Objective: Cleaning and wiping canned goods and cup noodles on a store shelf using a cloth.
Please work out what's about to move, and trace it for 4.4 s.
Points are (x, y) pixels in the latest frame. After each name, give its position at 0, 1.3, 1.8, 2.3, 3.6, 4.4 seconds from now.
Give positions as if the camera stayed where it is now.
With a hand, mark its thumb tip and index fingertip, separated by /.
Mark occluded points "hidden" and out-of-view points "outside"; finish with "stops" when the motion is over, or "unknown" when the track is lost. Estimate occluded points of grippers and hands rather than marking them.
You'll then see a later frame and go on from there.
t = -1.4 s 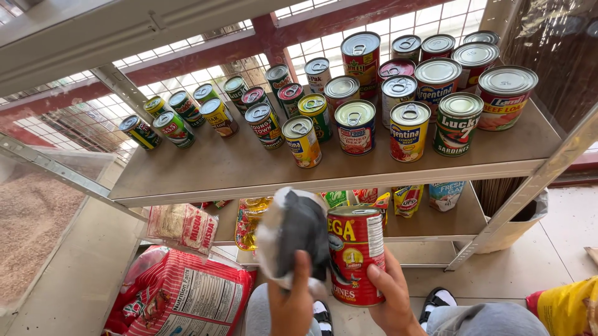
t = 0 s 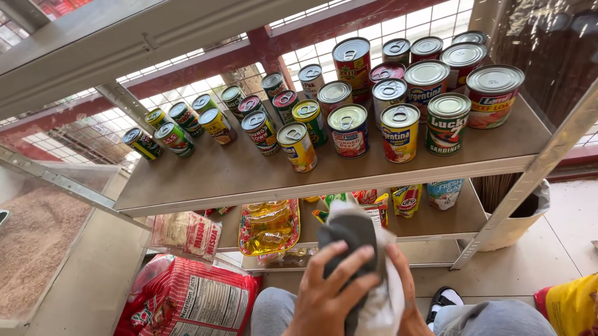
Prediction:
red Mega sardines can: (374, 224) hidden hidden hidden (356, 256) (374, 272)
grey and white cloth: (360, 266) (358, 259) (356, 235) (365, 236) (315, 244) (331, 237)
left hand: (371, 298)/(377, 279) (371, 291)/(374, 265) (366, 285)/(372, 244) (366, 282)/(376, 243) (327, 263)/(318, 231) (350, 287)/(348, 235)

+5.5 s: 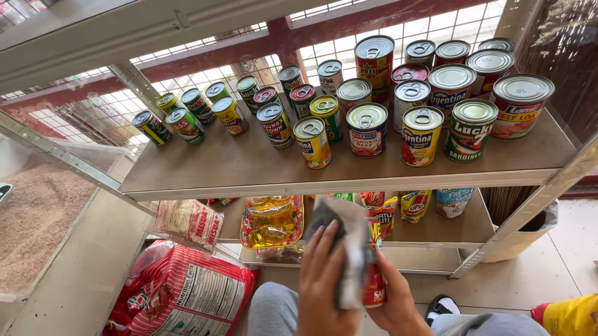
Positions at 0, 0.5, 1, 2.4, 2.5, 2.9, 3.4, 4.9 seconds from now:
red Mega sardines can: (374, 266) (388, 257) (369, 265) (368, 253) (384, 254) (378, 256) (371, 257) (377, 272)
grey and white cloth: (340, 247) (357, 257) (329, 275) (310, 255) (353, 251) (378, 253) (337, 257) (349, 250)
left hand: (359, 286)/(351, 242) (370, 280)/(354, 242) (376, 307)/(345, 243) (325, 270)/(317, 233) (367, 279)/(365, 247) (381, 289)/(388, 257) (371, 289)/(344, 239) (364, 299)/(361, 260)
right hand: (383, 259)/(357, 249) (401, 253)/(373, 240) (382, 278)/(382, 238) (355, 280)/(378, 225) (356, 278)/(376, 224) (355, 284)/(376, 227) (367, 252)/(367, 232) (348, 308)/(370, 218)

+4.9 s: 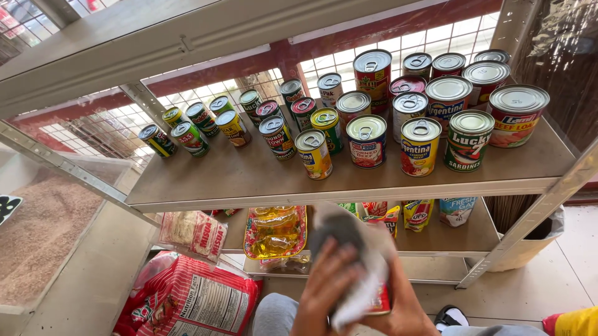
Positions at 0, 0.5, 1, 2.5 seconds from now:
red Mega sardines can: (379, 285) (374, 255) (369, 228) (347, 279)
grey and white cloth: (350, 261) (379, 287) (367, 274) (330, 276)
left hand: (365, 311)/(362, 272) (380, 332)/(395, 312) (372, 308)/(379, 285) (344, 293)/(338, 267)

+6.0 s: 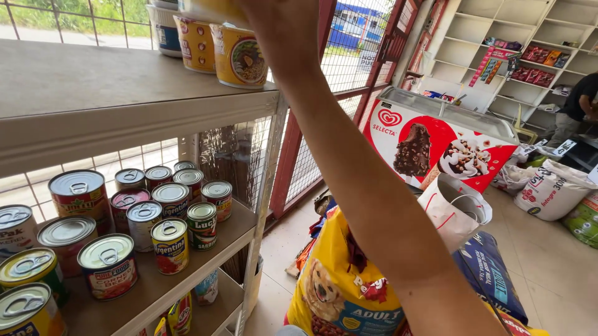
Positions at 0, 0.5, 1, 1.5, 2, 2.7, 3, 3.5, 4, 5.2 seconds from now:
yellow Batchoy noodle cup: hidden (187, 284) outside outside outside outside outside outside outside outside

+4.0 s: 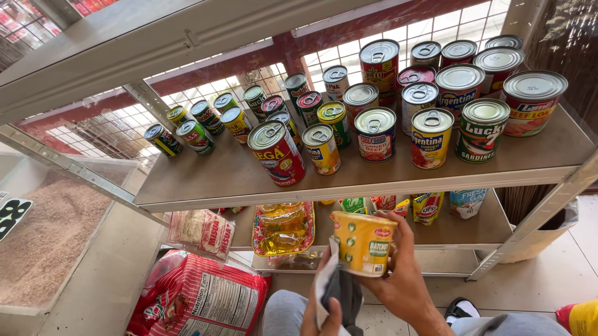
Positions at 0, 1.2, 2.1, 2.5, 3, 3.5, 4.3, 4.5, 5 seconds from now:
grey and white cloth: (338, 294) (285, 279) (289, 283) (300, 282) (323, 267) (300, 263) (230, 234) (242, 249) (224, 232)
yellow Batchoy noodle cup: (363, 244) (326, 277) (325, 270) (349, 273) (363, 258) (346, 229) (280, 220) (286, 211) (291, 207)
left hand: (330, 296)/(330, 248) (266, 268)/(292, 250) (321, 302)/(305, 252) (340, 311)/(324, 263) (368, 310)/(326, 236) (320, 272)/(308, 253) (282, 258)/(236, 209) (266, 258)/(244, 231) (254, 259)/(205, 218)
right hand: (352, 281)/(382, 214) (337, 305)/(348, 242) (336, 308)/(354, 237) (344, 308)/(369, 233) (363, 293)/(377, 225) (343, 265)/(358, 189) (291, 254)/(283, 180) (283, 251)/(288, 167) (285, 253)/(284, 169)

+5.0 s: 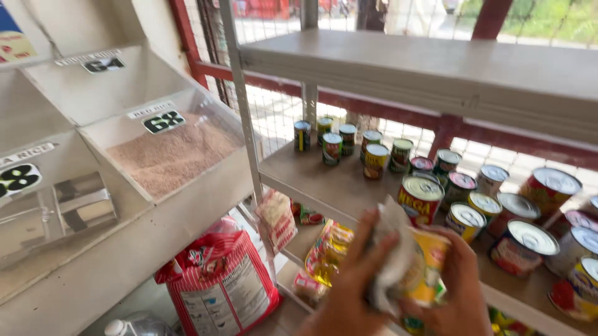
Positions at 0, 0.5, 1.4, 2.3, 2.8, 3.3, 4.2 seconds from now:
grey and white cloth: (392, 257) (387, 256) (358, 259) (364, 265) (366, 285) (391, 300) (356, 289)
yellow Batchoy noodle cup: (425, 266) (420, 269) (407, 279) (402, 256) (401, 267) (421, 260) (392, 273)
left hand: (398, 293)/(393, 238) (411, 300)/(397, 238) (367, 278)/(368, 280) (382, 278)/(375, 250) (380, 279)/(377, 262) (396, 295)/(413, 264) (360, 270)/(367, 265)
right hand: (395, 301)/(436, 231) (395, 304)/(457, 238) (394, 304)/(449, 243) (402, 289)/(435, 246) (397, 295)/(435, 244) (402, 282)/(451, 242) (393, 301)/(426, 245)

